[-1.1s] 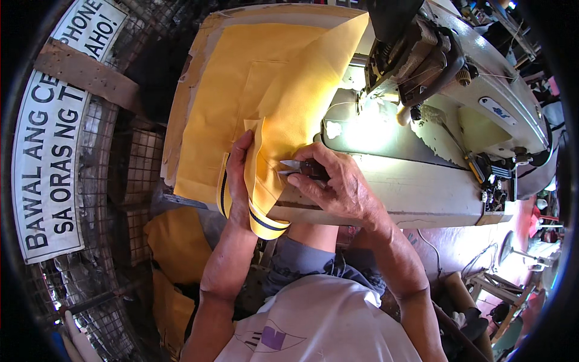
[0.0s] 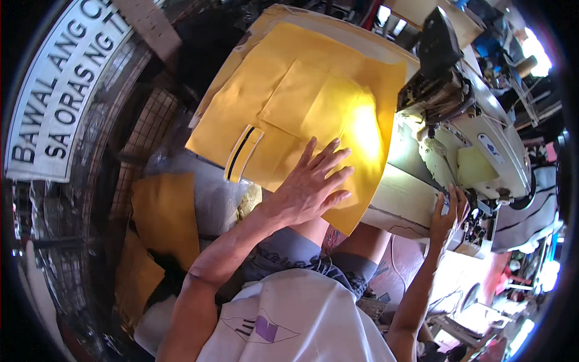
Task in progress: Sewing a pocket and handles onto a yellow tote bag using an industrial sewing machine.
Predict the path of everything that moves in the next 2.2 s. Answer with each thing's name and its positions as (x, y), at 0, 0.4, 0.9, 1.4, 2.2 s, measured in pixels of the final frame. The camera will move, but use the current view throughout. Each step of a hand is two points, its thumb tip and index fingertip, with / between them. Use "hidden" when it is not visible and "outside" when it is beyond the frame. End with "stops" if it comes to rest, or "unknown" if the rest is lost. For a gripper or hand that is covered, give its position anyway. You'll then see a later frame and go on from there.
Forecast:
yellow tote bag panel with striped handle: (303, 118) (303, 124) (307, 121) (294, 121) (130, 264)
left hand: (347, 196)/(346, 173) (269, 214)/(271, 207) (286, 194)/(291, 191) (291, 164)/(279, 154) (97, 298)/(88, 280)
right hand: (445, 197)/(453, 186) (382, 177)/(388, 159) (379, 178)/(387, 157) (396, 179)/(395, 160) (409, 166)/(408, 154)

